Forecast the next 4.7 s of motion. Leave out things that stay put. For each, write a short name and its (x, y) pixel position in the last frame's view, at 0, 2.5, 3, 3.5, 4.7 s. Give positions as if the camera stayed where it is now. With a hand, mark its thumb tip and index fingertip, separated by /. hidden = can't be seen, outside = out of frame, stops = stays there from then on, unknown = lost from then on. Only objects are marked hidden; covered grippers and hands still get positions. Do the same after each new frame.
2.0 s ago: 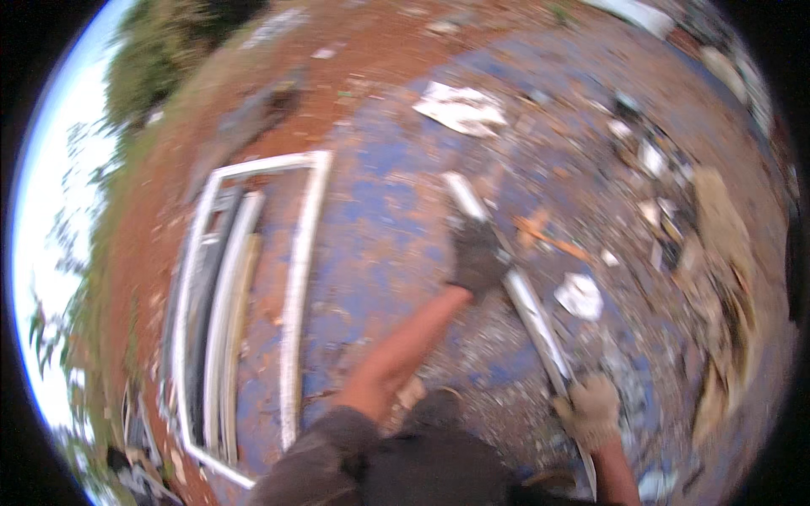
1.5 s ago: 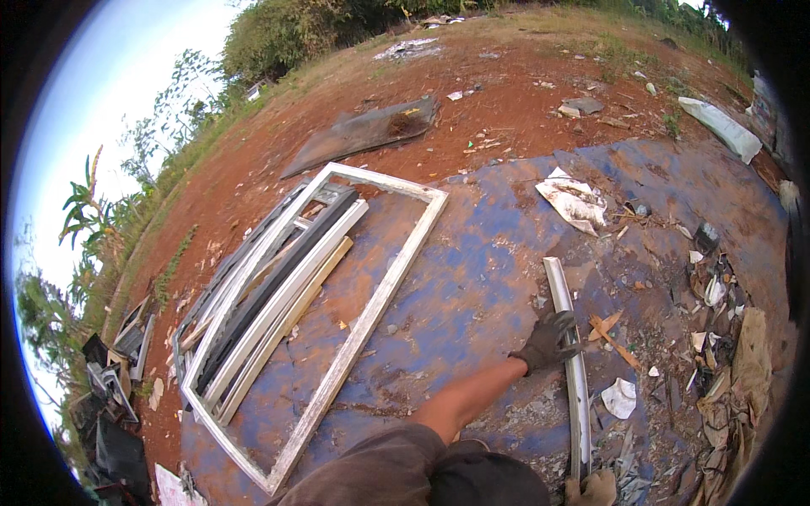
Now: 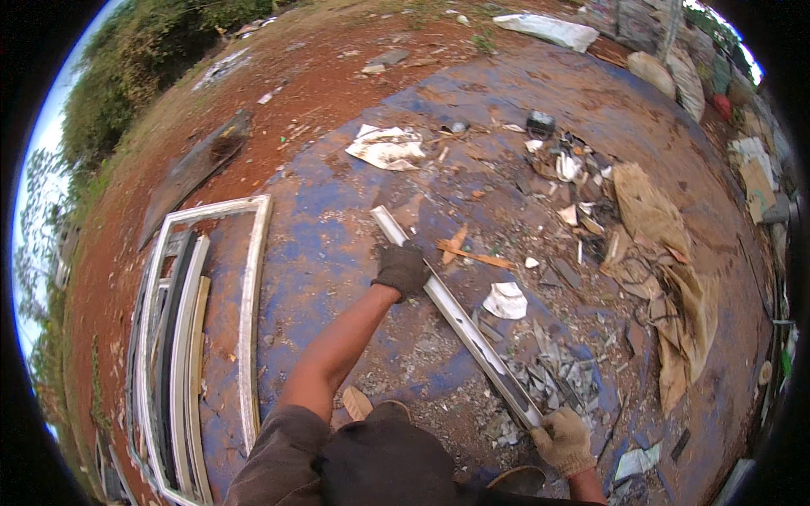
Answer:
long white frame bar: (466, 329) (526, 419) hidden hidden hidden
large white window frame: (248, 323) (248, 323) hidden hidden (253, 349)
left hand: (426, 270)/(412, 257) (423, 289)/(444, 271) unknown
right hand: (534, 435)/(547, 425) outside outside unknown

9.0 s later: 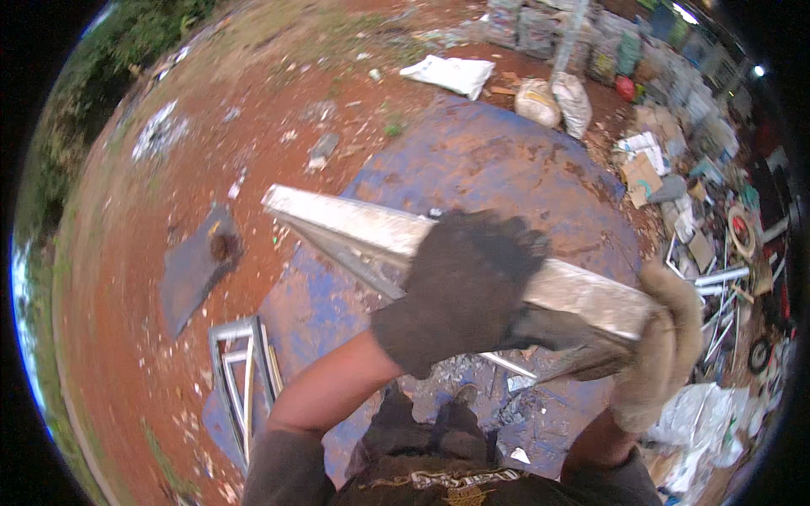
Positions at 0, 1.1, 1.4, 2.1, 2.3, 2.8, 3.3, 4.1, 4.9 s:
large white window frame: (399, 240) (348, 293) (328, 319) (366, 358) (375, 359) (389, 342) (381, 334) (339, 348) (374, 333)
short white frame piece: (509, 366) (477, 338) (467, 324) (492, 350) (487, 353) (477, 344) (471, 352) (450, 365) (497, 344)
left hand: (552, 331)/(538, 243) (331, 308)/(312, 274) (302, 315)/(287, 286) (263, 340)/(262, 335) (272, 343)/(268, 335) (299, 337)/(295, 323) (314, 351)/(305, 338) (323, 343)/(315, 326) (367, 347)/(360, 331)
right hand: (662, 314)/(655, 278) (381, 308)/(387, 294) (358, 320)/(361, 312) (440, 359)/(443, 343) (456, 356)/(455, 347) (485, 348)/(485, 341) (494, 303)/(487, 288) (419, 321)/(404, 311) (478, 331)/(487, 322)

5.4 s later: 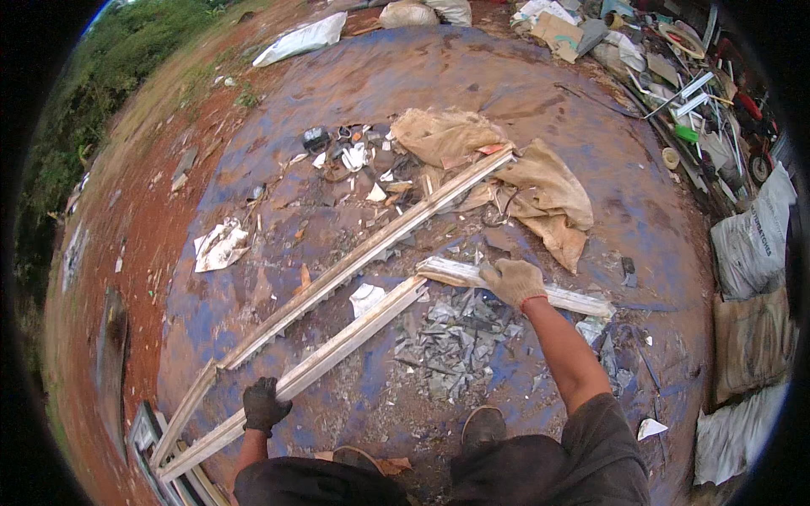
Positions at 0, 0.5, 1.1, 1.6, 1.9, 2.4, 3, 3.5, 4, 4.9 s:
large white window frame: (310, 367) (322, 360) (313, 365) (300, 375) (311, 368) (291, 381) (260, 324) stops
short white frame piece: (516, 286) (514, 319) (485, 341) (488, 325) (667, 299) (562, 288) (483, 288) (382, 352) (400, 321) (401, 333)
rusty metal pry rod: (552, 346) (552, 346) (552, 346) (552, 346) (552, 346) (552, 346) (552, 346) (543, 313) (512, 353) (524, 402)
left hand: (289, 404)/(274, 384) (303, 405)/(283, 369) (420, 307)/(399, 278) (421, 311)/(408, 283) (425, 301)/(407, 275) (417, 293)/(405, 276) (384, 311)/(374, 288) (387, 345)/(411, 344) (411, 319)/(417, 315) (389, 332)/(423, 325)
right hand: (485, 275)/(501, 275) (481, 303)/(501, 299) (434, 295)/(443, 267) (458, 292)/(464, 253) (757, 181)/(755, 153) (703, 271)/(694, 265) (592, 300)/(579, 294) (538, 361)/(550, 344) (550, 395)/(544, 385) (580, 431)/(573, 429)

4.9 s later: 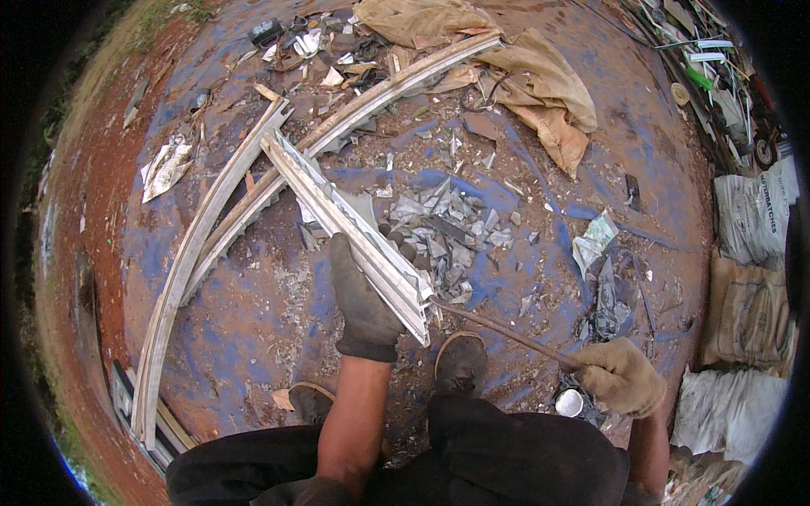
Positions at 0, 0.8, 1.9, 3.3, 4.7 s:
short white frame piece: (351, 237) (353, 236) (345, 241) (365, 244) (367, 248)
rusty metal pry rod: (513, 335) (502, 342) (486, 283) hidden hidden
seal strip with glass shards: (364, 225) (368, 230) (373, 237) (400, 225) (407, 207)
left hand: (335, 236)/(380, 226) (354, 256)/(408, 257) (360, 269)/(417, 256) (396, 294)/(433, 288) (397, 289)/(444, 287)
right hand: (581, 381)/(572, 376) (540, 385)/(535, 368) (497, 304)/(505, 294) (475, 236)/(481, 237) (408, 248)/(406, 240)

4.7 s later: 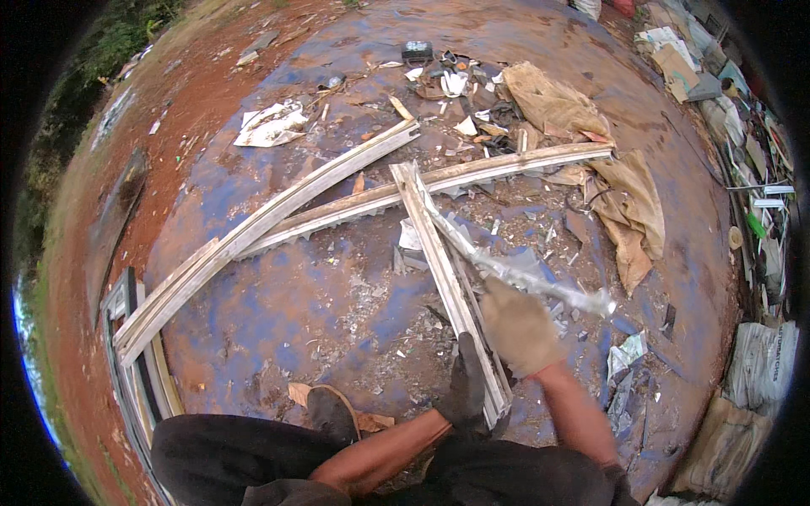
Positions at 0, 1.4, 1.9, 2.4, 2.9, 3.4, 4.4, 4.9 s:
short white frame piece: (449, 288) (437, 284) (440, 283) (437, 282) (414, 251) (373, 240) (578, 219) hidden
rusty metal pry rod: hidden hidden (452, 245) (473, 207) (536, 307) (534, 318) stops
seal strip with glass shards: (506, 269) (481, 121) (506, 140) (503, 188) (526, 214) stops
left hand: (462, 334)/(498, 347) (449, 329)/(486, 343) (453, 328)/(491, 344) (451, 340)/(461, 346) (435, 334)/(403, 316) (384, 345)/(398, 322) (454, 330)/(423, 294) (497, 343)/(464, 283)
right hand: (496, 304)/(493, 296) (485, 190)/(491, 188) (492, 288)/(484, 269) (502, 225)/(493, 215) (566, 321)/(568, 312) (469, 228)/(475, 200) (562, 248)/(583, 228) (724, 202)/(733, 189)

